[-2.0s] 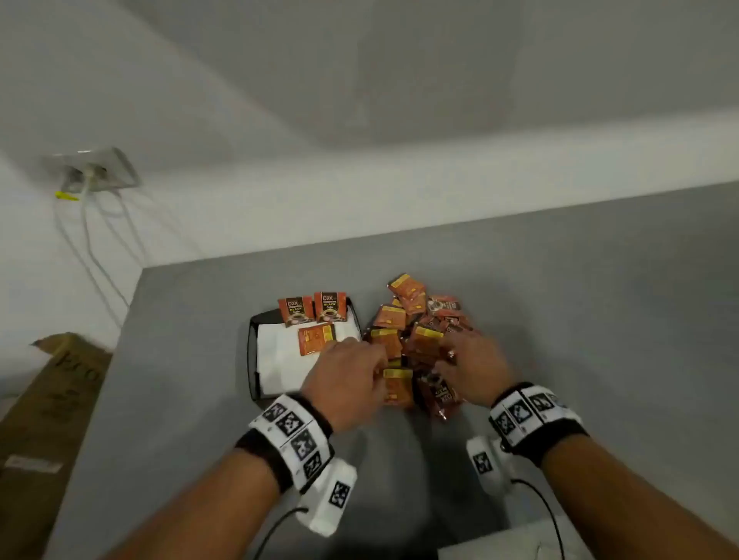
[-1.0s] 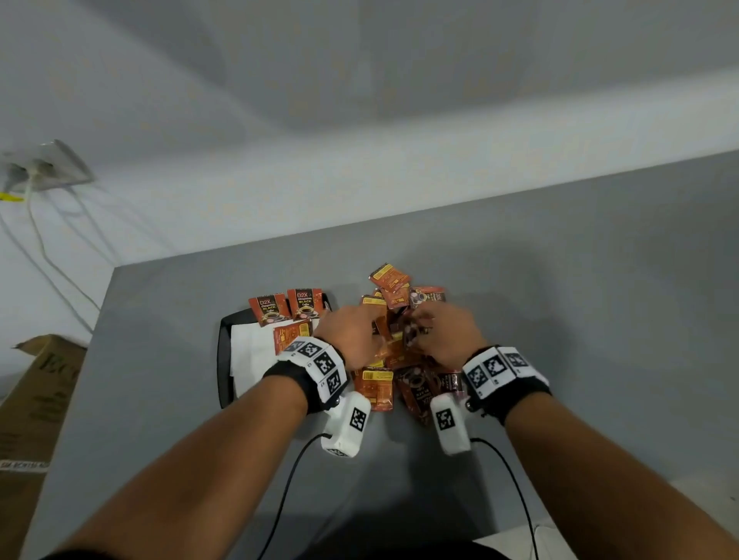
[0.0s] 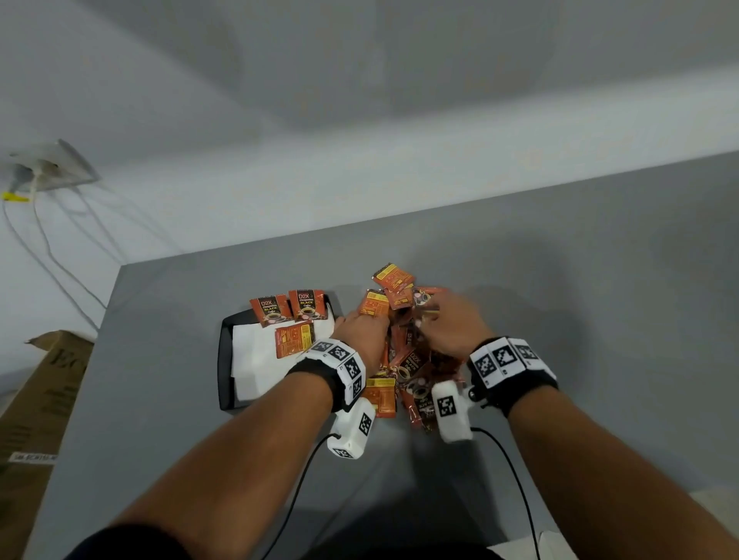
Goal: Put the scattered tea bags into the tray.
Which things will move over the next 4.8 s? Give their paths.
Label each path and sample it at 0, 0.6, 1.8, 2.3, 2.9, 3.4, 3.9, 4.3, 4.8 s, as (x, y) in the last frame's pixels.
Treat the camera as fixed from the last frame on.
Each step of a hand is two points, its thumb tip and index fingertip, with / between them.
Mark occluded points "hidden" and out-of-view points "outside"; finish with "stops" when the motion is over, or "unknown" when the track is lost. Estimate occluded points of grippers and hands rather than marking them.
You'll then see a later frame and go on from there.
bunch of orange and red tea bags: (402, 329) (408, 328) (425, 321) (428, 316) (291, 341) (273, 390) (272, 394) (291, 388) (284, 390)
left hand: (376, 356)/(384, 330) (389, 313)/(376, 309) (409, 347)/(404, 344) (407, 348)/(410, 321) (257, 355)/(255, 348) (273, 404)/(266, 384) (274, 410)/(274, 375) (275, 386)/(284, 359) (337, 342)/(344, 333)
right hand: (424, 323)/(420, 332) (419, 345)/(419, 333) (417, 313)/(443, 298) (442, 295)/(458, 274) (309, 319)/(317, 305) (289, 390)/(285, 372) (289, 401)/(285, 376) (345, 329)/(347, 322) (377, 340)/(372, 332)

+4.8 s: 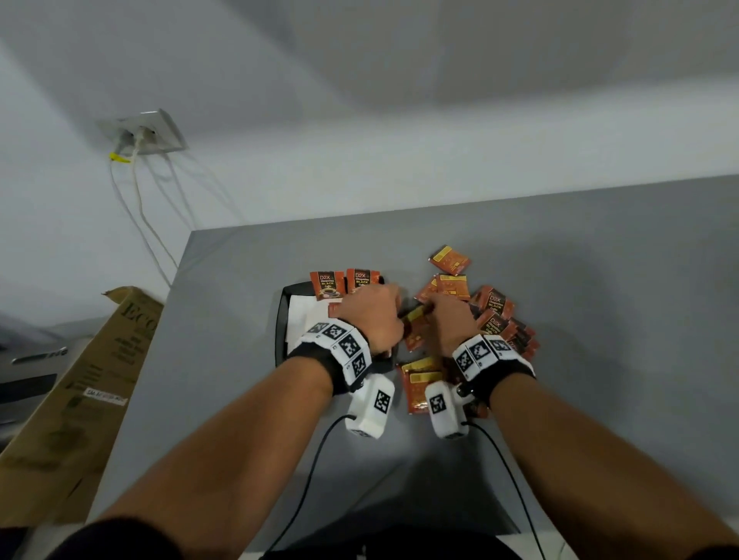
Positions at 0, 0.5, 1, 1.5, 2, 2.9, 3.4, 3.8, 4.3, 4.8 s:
orange tea bag: (451, 286) (451, 286) (460, 290) (453, 274) (428, 290) stops
small bunch of red and black tea bags: hidden hidden hidden hidden (532, 323) (499, 342) (501, 344) (506, 333) (505, 337) (513, 301)
small bunch of orange tea bags: hidden hidden hidden hidden (484, 327) (479, 350) (474, 383) (470, 333) (463, 342) (432, 279)
left hand: (393, 317)/(400, 309) (442, 293)/(443, 287) (463, 296)/(448, 292) (454, 289)/(443, 277) (475, 336)/(464, 335) (467, 335)/(469, 348) (464, 372)/(466, 350) (453, 330)/(457, 330) (449, 336)/(429, 311) (420, 277)/(421, 264)
right hand: (428, 321)/(423, 314) (496, 278)/(499, 293) (476, 343)/(486, 307) (493, 321)/(487, 314) (526, 343)/(534, 339) (504, 349)/(509, 330) (502, 354)/(509, 327) (506, 350)/(508, 327) (499, 359)/(519, 328) (508, 316)/(510, 317)

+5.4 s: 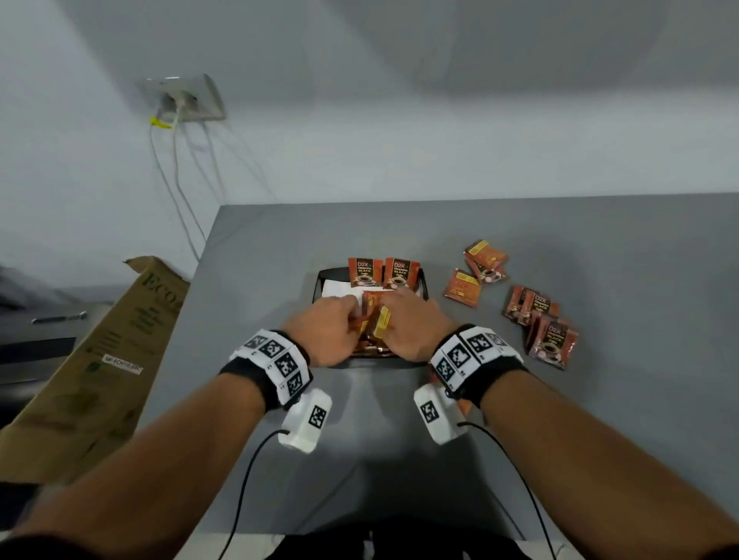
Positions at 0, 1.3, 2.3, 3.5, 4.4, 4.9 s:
bunch of orange and red tea bags: (372, 335) (370, 345) (368, 346) (383, 351) stops
small bunch of orange tea bags: (443, 402) (443, 402) (443, 402) (443, 402) (465, 398) (468, 393)
small bunch of red and black tea bags: (544, 406) (544, 406) (544, 406) (544, 406) (551, 383) (532, 381)
left hand: (355, 329)/(356, 321) (378, 378)/(367, 331) (354, 335)/(373, 331) (477, 375)/(479, 369) (471, 408)/(490, 369) (491, 394)/(480, 367)
right hand: (380, 330)/(378, 317) (376, 360)/(375, 328) (381, 342)/(386, 336) (532, 338)/(560, 323) (551, 379)/(545, 360) (530, 391)/(546, 363)

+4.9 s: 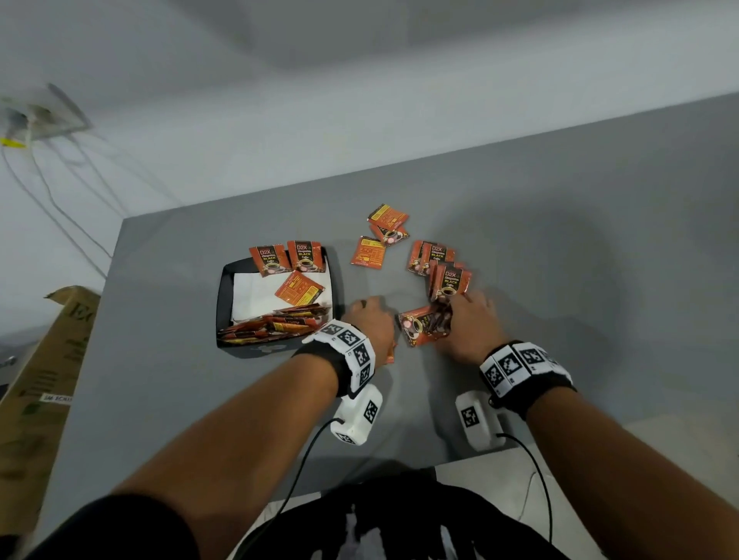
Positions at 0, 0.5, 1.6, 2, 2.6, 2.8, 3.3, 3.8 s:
orange tea bag: (368, 252) (368, 252) (388, 260) hidden hidden hidden hidden hidden
bunch of orange and red tea bags: (273, 326) (273, 326) (273, 326) (273, 326) (273, 326) (273, 326) (258, 317) (251, 317)
small bunch of orange tea bags: (390, 350) (392, 355) hidden hidden (275, 264) (274, 288) hidden hidden
small bunch of red and black tea bags: (425, 323) (419, 325) (452, 258) (439, 263) (244, 244) (218, 270) hidden hidden
left hand: (393, 344)/(385, 322) (385, 359)/(386, 340) (391, 262)/(373, 244) (394, 279)/(377, 258) (258, 274)/(261, 260) (254, 300)/(254, 282) (255, 311)/(261, 297) (266, 352)/(269, 302)
right hand: (433, 334)/(447, 306) (413, 341)/(418, 306) (442, 294)/(462, 275) (442, 292)/(451, 272) (309, 257)/(306, 246) (272, 278)/(276, 268) (282, 300)/(291, 279) (269, 344)/(276, 304)

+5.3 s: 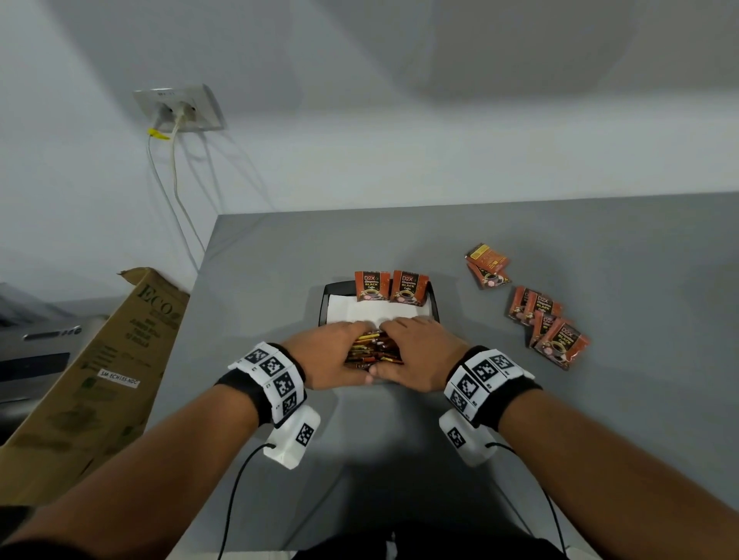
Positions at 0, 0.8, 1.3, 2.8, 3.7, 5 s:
orange tea bag: (487, 257) (487, 257) (487, 257) (487, 257) (487, 257) (503, 260)
small bunch of red and black tea bags: (548, 326) (548, 326) (548, 326) (568, 327) (605, 319) (534, 310)
left hand: (377, 378)/(377, 335) (364, 347)/(370, 310) (378, 399)/(375, 328) (547, 314)/(548, 299) (554, 321)/(524, 292) (518, 262)/(492, 250)
right hand: (368, 366)/(381, 333) (383, 351)/(378, 310) (372, 391)/(383, 330) (554, 347)/(568, 326) (590, 317)/(594, 312) (538, 304)/(541, 295)

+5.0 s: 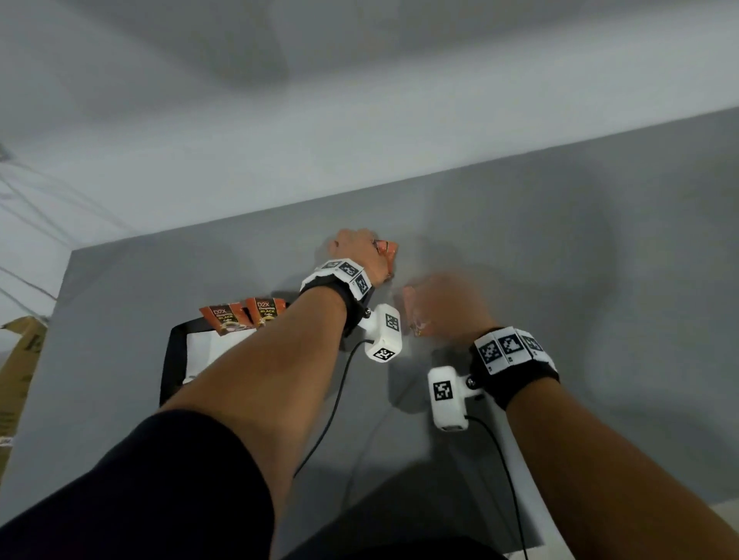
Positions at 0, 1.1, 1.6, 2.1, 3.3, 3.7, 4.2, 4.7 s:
orange tea bag: (387, 252) (327, 261) (230, 296) hidden hidden hidden hidden hidden
small bunch of red and black tea bags: (411, 309) (371, 297) (271, 299) (206, 340) (223, 332) hidden hidden hidden
left hand: (391, 257)/(368, 245) (319, 249)/(310, 233) (210, 286)/(215, 278) (190, 348)/(194, 341) (187, 330)/(208, 330) (196, 462)/(218, 363) (218, 446)/(224, 373) (225, 441)/(225, 364)
right hand: (420, 299)/(425, 286) (371, 297)/(374, 283) (298, 282)/(293, 272) (239, 334)/(229, 328) (255, 331)/(251, 323) (227, 445)/(239, 367) (221, 443)/(226, 366) (222, 452)/(223, 364)

